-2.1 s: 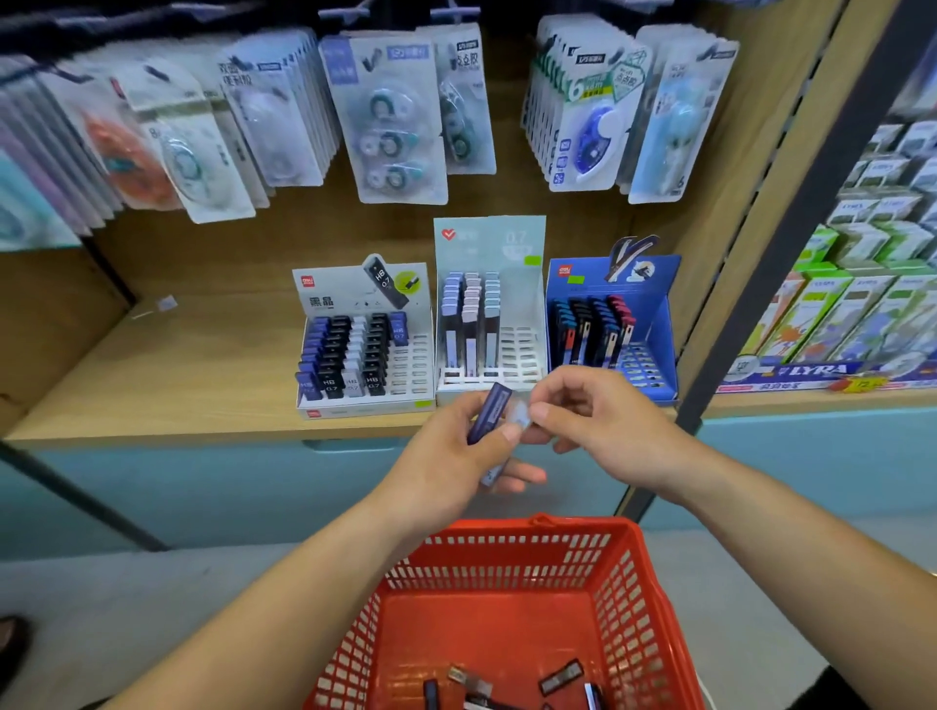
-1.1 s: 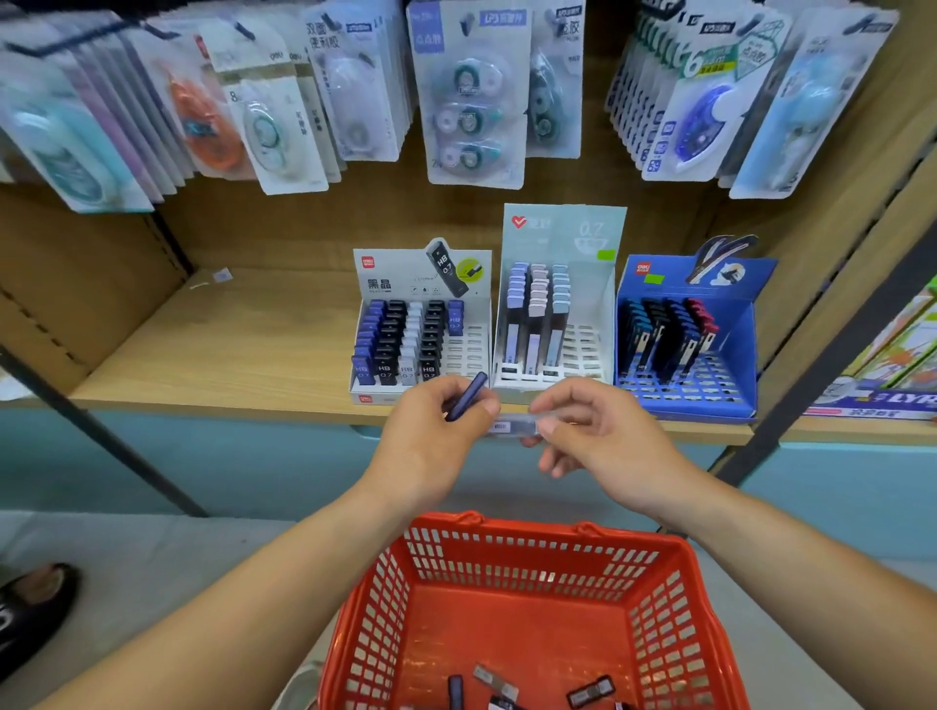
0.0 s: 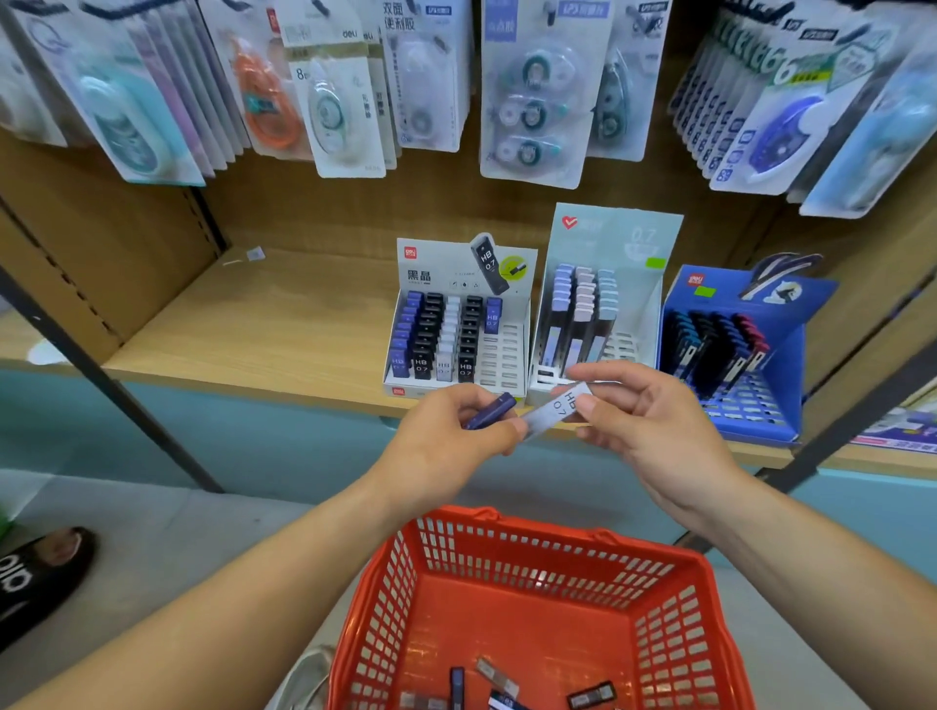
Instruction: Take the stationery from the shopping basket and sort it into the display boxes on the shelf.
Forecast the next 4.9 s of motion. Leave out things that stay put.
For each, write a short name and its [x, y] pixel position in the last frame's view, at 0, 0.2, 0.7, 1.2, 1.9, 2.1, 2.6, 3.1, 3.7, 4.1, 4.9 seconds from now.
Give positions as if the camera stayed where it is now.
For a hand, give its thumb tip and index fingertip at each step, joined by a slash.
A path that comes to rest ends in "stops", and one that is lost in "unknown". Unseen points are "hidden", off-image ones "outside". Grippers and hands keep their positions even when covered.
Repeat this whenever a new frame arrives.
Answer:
short pale grey HB lead case: [553, 411] [547, 346] [510, 301] [513, 306] stops
short purple HB lead case: [490, 413] [455, 378] [430, 352] [439, 353] [429, 359] [435, 358] [430, 365] [439, 349] [500, 345] [492, 356] [495, 323]
left hand: [522, 419]/[514, 431] [478, 375]/[478, 391] [446, 351]/[446, 348] [455, 349]/[457, 347] [446, 356]/[448, 355] [454, 357]/[454, 352] [447, 363]/[449, 359] [440, 358]/[456, 327] [504, 343]/[495, 326] [499, 348]/[505, 334] [432, 363]/[434, 316]
right hand: [577, 402]/[569, 375] [568, 335]/[565, 310] [512, 288]/[512, 280] [514, 290]/[512, 285] [513, 301]/[519, 294] [516, 298]/[518, 294] [515, 295]/[510, 285] [514, 300]/[506, 287] [514, 368]/[513, 376] [501, 333]/[498, 321] [504, 312]/[498, 304]

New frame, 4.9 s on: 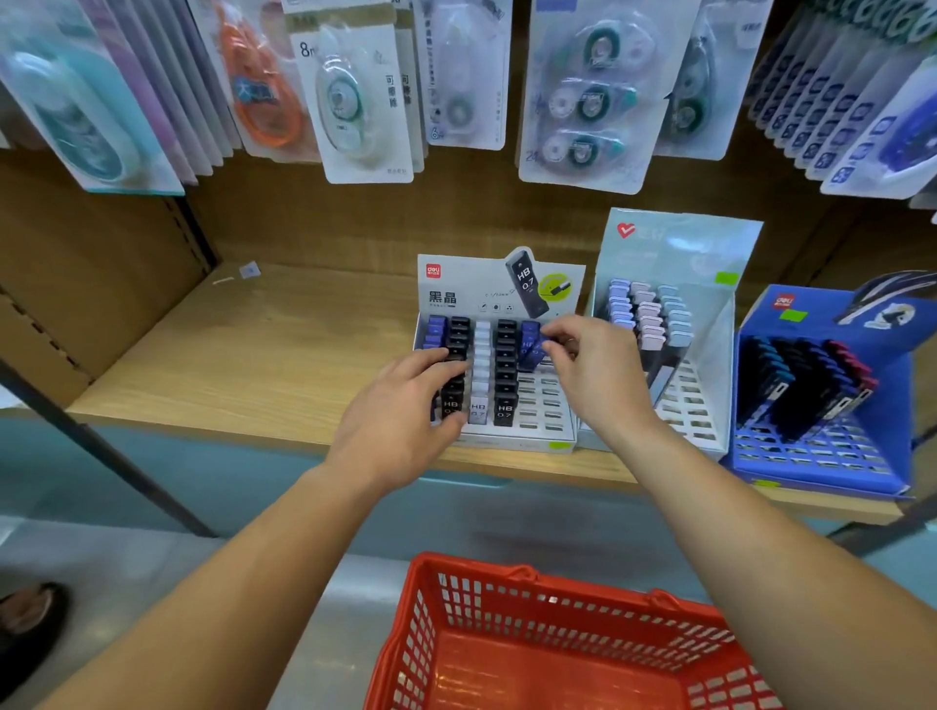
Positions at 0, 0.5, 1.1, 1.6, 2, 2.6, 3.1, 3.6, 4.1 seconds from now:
left hand: [465, 406]/[465, 348] [467, 407]/[467, 348] [483, 521]/[463, 456] outside outside outside outside outside outside
right hand: [547, 341]/[540, 331] [539, 341]/[531, 336] [581, 458]/[588, 446] outside outside outside outside outside outside

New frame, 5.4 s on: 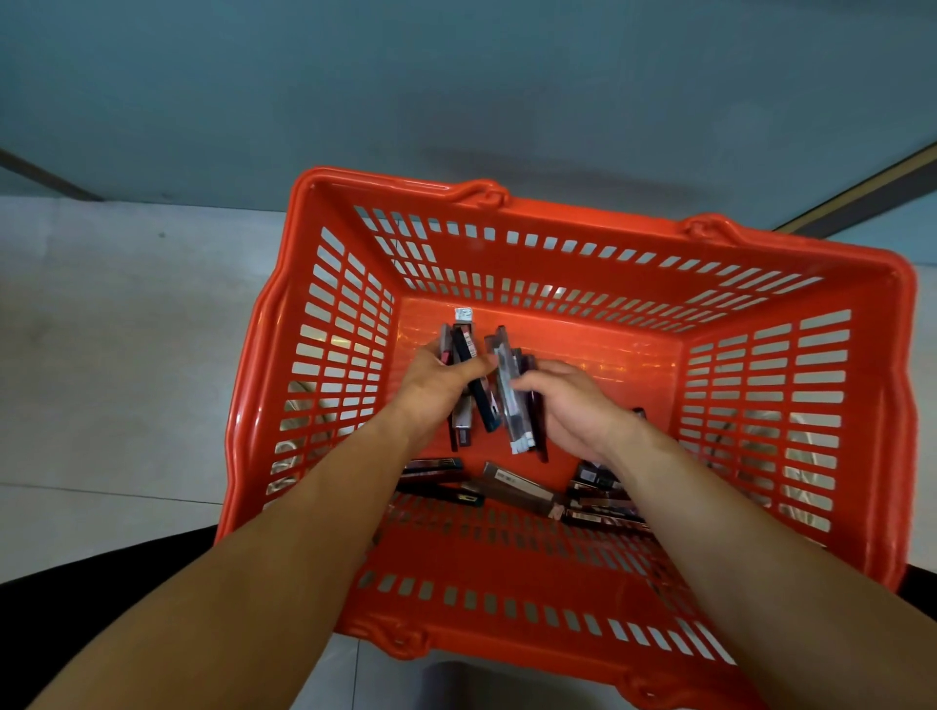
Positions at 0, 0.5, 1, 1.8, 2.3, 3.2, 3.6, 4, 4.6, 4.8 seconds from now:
bunch of long lead cases: [466, 381] [477, 386] [471, 385] [459, 378] [432, 401] hidden hidden hidden outside outside
long dark red lead case: hidden [519, 407] [522, 402] [553, 392] [623, 363] hidden hidden hidden hidden hidden
left hand: [509, 357]/[489, 350] [505, 367]/[499, 367] [501, 365]/[488, 356] [510, 356]/[483, 338] [521, 379]/[498, 354] unknown
right hand: [507, 386]/[496, 378] [486, 389]/[476, 375] [498, 371]/[495, 361] [529, 346]/[520, 342] [603, 368]/[584, 303] unknown

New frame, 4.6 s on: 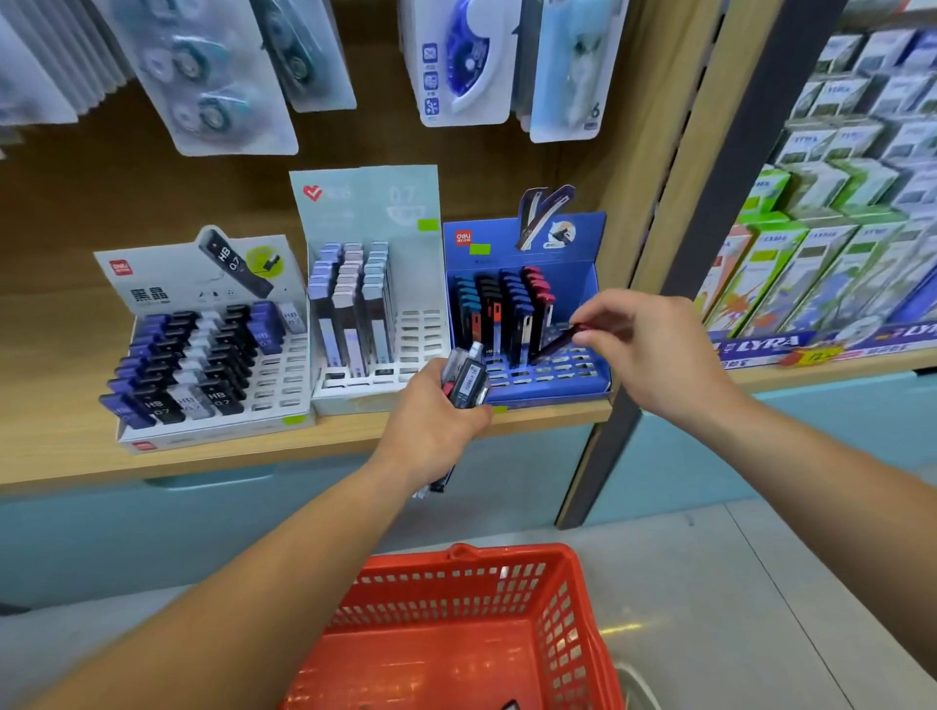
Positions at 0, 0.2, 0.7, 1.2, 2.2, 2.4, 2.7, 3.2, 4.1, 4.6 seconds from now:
bunch of long lead cases: [455, 410] [454, 414] [452, 413] [452, 413] [452, 406] [428, 428] [294, 572] [199, 691] [203, 558] [224, 545]
long dark red lead case: [564, 340] [554, 339] [548, 333] [551, 336] [545, 328] stops
long teal-capped dark lead case: hidden hidden hidden hidden hidden hidden hidden [233, 708] [322, 465] [322, 553]
left hand: [488, 409]/[476, 385] [486, 410]/[479, 383] [487, 410]/[477, 384] [486, 412]/[476, 384] [489, 406]/[477, 383] [473, 416]/[451, 407] [384, 543]/[360, 512] [304, 631]/[273, 587] [266, 472]/[256, 469] [282, 458]/[265, 453]
right hand: [578, 334]/[572, 326] [569, 325]/[559, 316] [570, 312]/[553, 303] [576, 318]/[559, 313] [549, 316]/[540, 297] [536, 321]/[533, 297] [328, 469]/[325, 469] [249, 554]/[218, 550] [382, 472]/[399, 442] [301, 576]/[303, 566]

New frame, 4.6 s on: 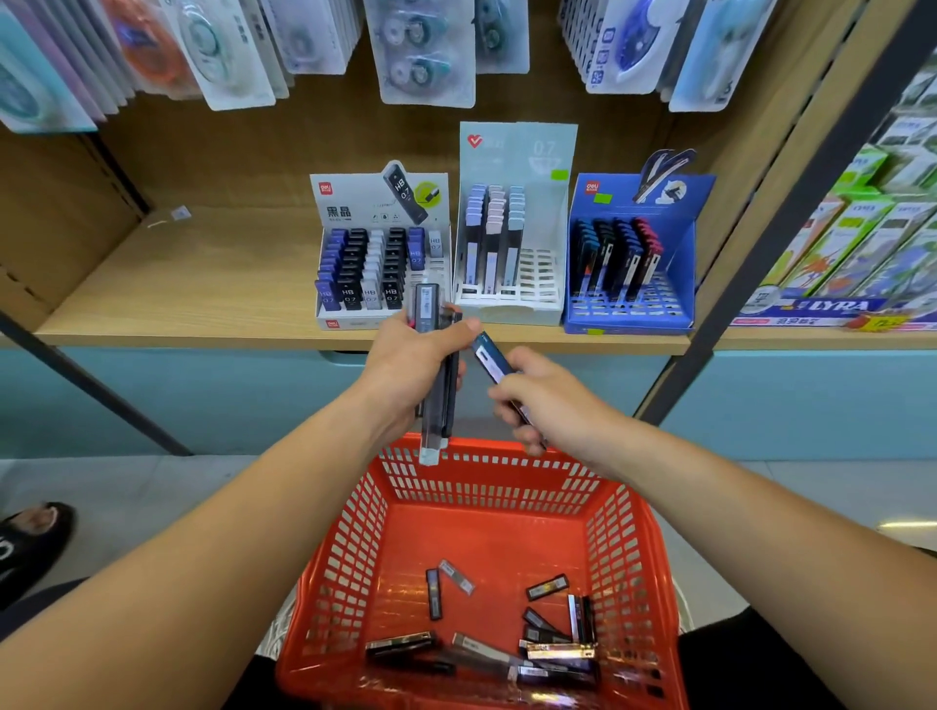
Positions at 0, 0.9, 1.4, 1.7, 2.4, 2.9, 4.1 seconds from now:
bunch of long lead cases: [433, 373] [370, 319] [459, 380] [482, 379] [543, 342] [551, 332] [514, 325]
long teal-capped dark lead case: [505, 381] [486, 389] [573, 322] [594, 305] [659, 290] [682, 281] [605, 272]
long pale blue-capped lead case: hidden [430, 377] [498, 383] [513, 378] [568, 339] [574, 329] [537, 324]
left hand: [477, 321]/[460, 320] [402, 283]/[388, 284] [515, 366]/[505, 356] [535, 374]/[523, 355] [588, 328]/[568, 320] [594, 318]/[577, 307] [558, 314]/[540, 301]
right hand: [489, 394]/[494, 386] [468, 431]/[481, 425] [536, 346]/[542, 357] [556, 310]/[555, 316] [659, 272]/[657, 237] [674, 242]/[664, 224] [604, 268]/[602, 258]

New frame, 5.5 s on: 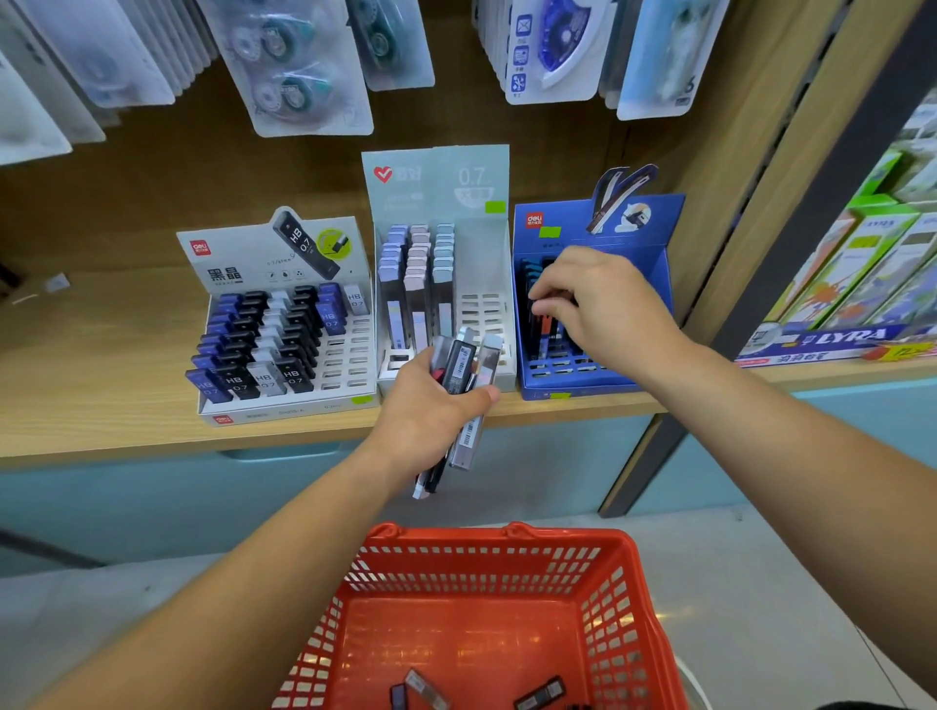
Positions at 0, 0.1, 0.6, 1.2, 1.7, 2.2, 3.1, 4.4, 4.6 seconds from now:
bunch of long lead cases: [447, 410] [447, 409] [408, 431] [330, 471] [279, 434] [279, 416] [276, 403] [357, 455] [389, 453]
long pale blue-capped lead case: [476, 403] [476, 402] [451, 424] [429, 418] [455, 315] [442, 315] [429, 316] stops
long black lead case: hidden hidden hidden [324, 540] [277, 482] [280, 461] [289, 417] [463, 371] [556, 335]
left hand: [500, 386]/[475, 377] [500, 385]/[473, 378] [480, 407]/[463, 381] [402, 412]/[386, 410] [328, 385]/[326, 375] [329, 372]/[326, 363] [311, 334]/[314, 338] [413, 415]/[400, 409] [439, 418]/[429, 408]
right hand: [534, 296]/[527, 292] [539, 300]/[532, 290] [471, 353]/[470, 348] [474, 350]/[486, 342] [467, 273]/[465, 266] [451, 272]/[440, 265] [331, 394]/[346, 378] [506, 329]/[491, 323] [591, 299]/[578, 290]

